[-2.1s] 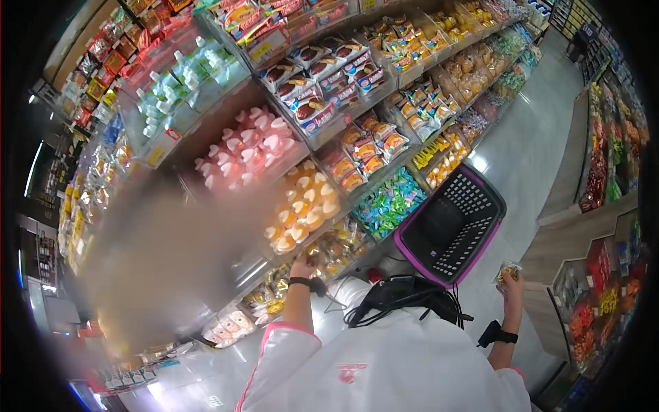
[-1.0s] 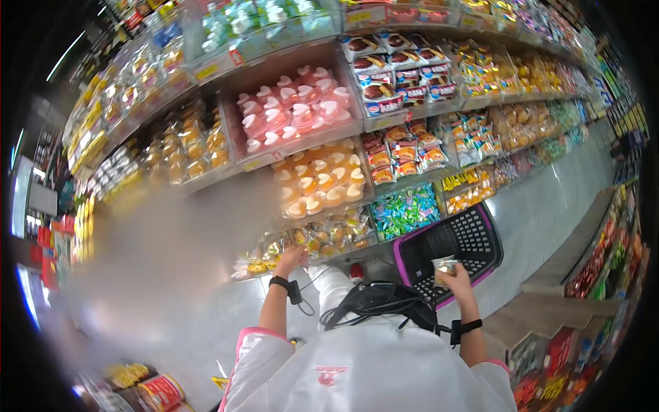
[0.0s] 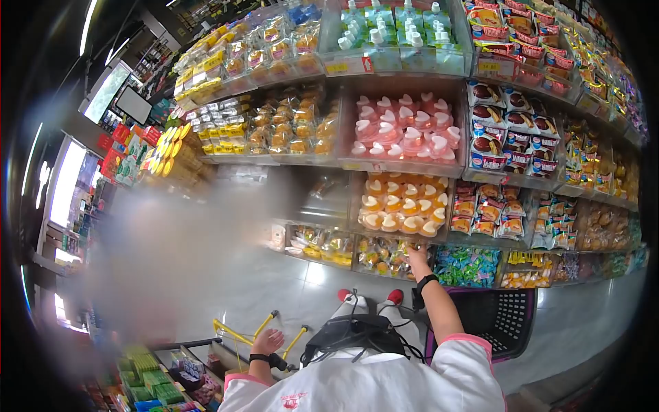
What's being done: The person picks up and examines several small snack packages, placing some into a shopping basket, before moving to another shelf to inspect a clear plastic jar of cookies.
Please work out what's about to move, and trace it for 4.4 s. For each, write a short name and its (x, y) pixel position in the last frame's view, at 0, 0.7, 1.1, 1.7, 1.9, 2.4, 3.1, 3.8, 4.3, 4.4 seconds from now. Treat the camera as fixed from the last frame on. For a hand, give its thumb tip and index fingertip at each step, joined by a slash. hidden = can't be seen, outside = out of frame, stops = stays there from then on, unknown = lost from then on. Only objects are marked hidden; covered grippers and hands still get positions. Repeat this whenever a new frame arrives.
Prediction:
small clear-wrapped pastry: (414, 248) (397, 259) hidden hidden hidden hidden hidden hidden hidden hidden
small clear-wrapped yellow pastry: hidden hidden hidden hidden hidden hidden hidden (305, 189) (362, 216) (377, 223)
small clear-wrapped snack packet: hidden hidden hidden hidden hidden hidden hidden (314, 195) (279, 210) (279, 229)
left hand: (272, 330)/(276, 331) (275, 317)/(280, 318) (279, 317)/(284, 318) (298, 264)/(302, 266) (298, 238)/(303, 239) (317, 195)/(316, 193) (310, 183)/(311, 180) (315, 194)/(319, 198) (275, 214)/(282, 224) (275, 229)/(284, 237)
right hand: (406, 248)/(415, 242) (391, 260)/(394, 257) (436, 295)/(436, 298) (421, 298)/(420, 302) (387, 254)/(388, 259) (314, 192)/(321, 188) (328, 190)/(333, 186) (305, 191)/(313, 179) (363, 218)/(368, 206) (377, 226)/(381, 215)

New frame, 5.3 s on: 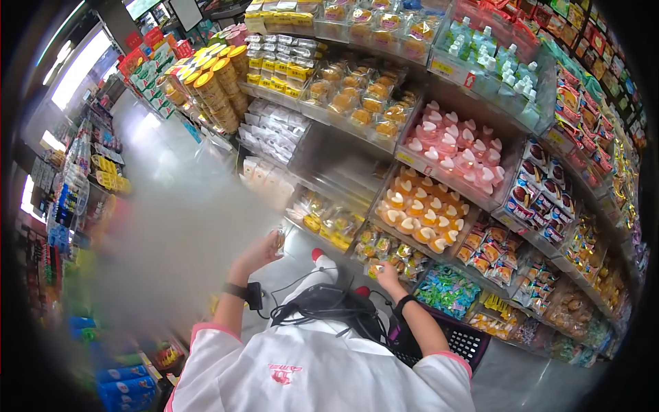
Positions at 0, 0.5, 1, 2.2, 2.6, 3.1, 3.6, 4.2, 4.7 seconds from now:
small clear-wrapped yellow pastry: (375, 269) (369, 256) (366, 253) hidden hidden hidden hidden hidden hidden
small clear-wrapped snack packet: (279, 243) (253, 251) (260, 239) (339, 239) (352, 253) (405, 269) hidden hidden hidden
left hand: (273, 233)/(280, 239) (247, 243)/(252, 254) (257, 233)/(263, 243) (336, 250)/(338, 238) (341, 259)/(348, 249) (317, 262)/(319, 257) (311, 264)/(310, 259) (352, 195)/(353, 192) (374, 172)/(378, 173)
right hand: (377, 270)/(381, 264) (371, 261)/(370, 253) (368, 260)/(368, 255) (354, 253)/(348, 249) (362, 258)/(354, 248) (400, 271)/(406, 264) (401, 270)/(400, 264) (403, 320)/(404, 321) (352, 360)/(353, 360)

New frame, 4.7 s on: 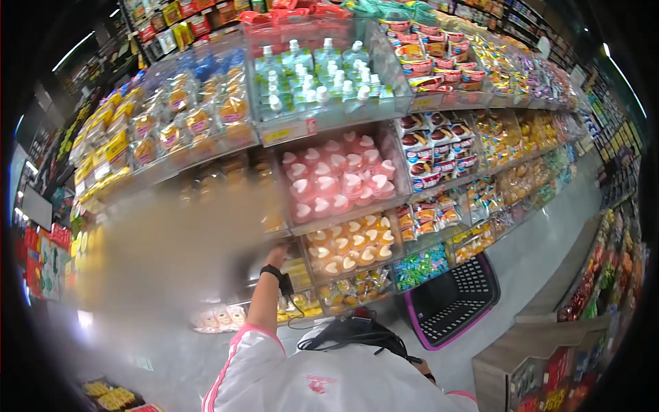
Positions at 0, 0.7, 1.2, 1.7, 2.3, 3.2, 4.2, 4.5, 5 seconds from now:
small clear-wrapped brown pastry: hidden (286, 270) (294, 301) hidden hidden hidden hidden hidden hidden
left hand: (285, 244)/(288, 241) (274, 278)/(281, 280) (301, 308)/(298, 304) (308, 343)/(307, 344) (329, 383)/(327, 383) outside outside outside (136, 367)/(137, 366)
right hand: (409, 366)/(410, 366) (425, 328)/(425, 330) (429, 316)/(429, 315) (446, 340)/(445, 341) (408, 308)/(408, 308) (304, 351)/(307, 348) (190, 344)/(192, 341) (206, 340)/(210, 337) (109, 328)/(101, 319)

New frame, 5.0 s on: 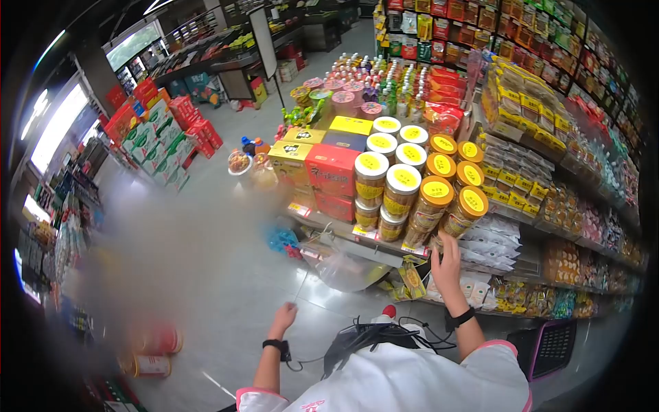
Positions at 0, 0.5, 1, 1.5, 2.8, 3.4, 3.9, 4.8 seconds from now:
clear cookie jar with orange lid: (431, 203) (432, 200) (425, 218) (430, 229) (348, 229) (334, 255) (329, 279) (330, 302)
left hand: (296, 309)/(293, 306) (394, 269)/(398, 248) (417, 246)/(415, 217) (429, 257)/(419, 218) (323, 323)/(281, 269) (317, 357)/(267, 311) (325, 366)/(262, 298) (322, 364)/(249, 349)
right hand: (435, 251)/(441, 234) (426, 208)/(443, 184) (422, 224)/(438, 205) (435, 237)/(459, 211) (377, 209)/(330, 198) (353, 252)/(309, 235) (369, 321)/(359, 241) (391, 355)/(347, 232)

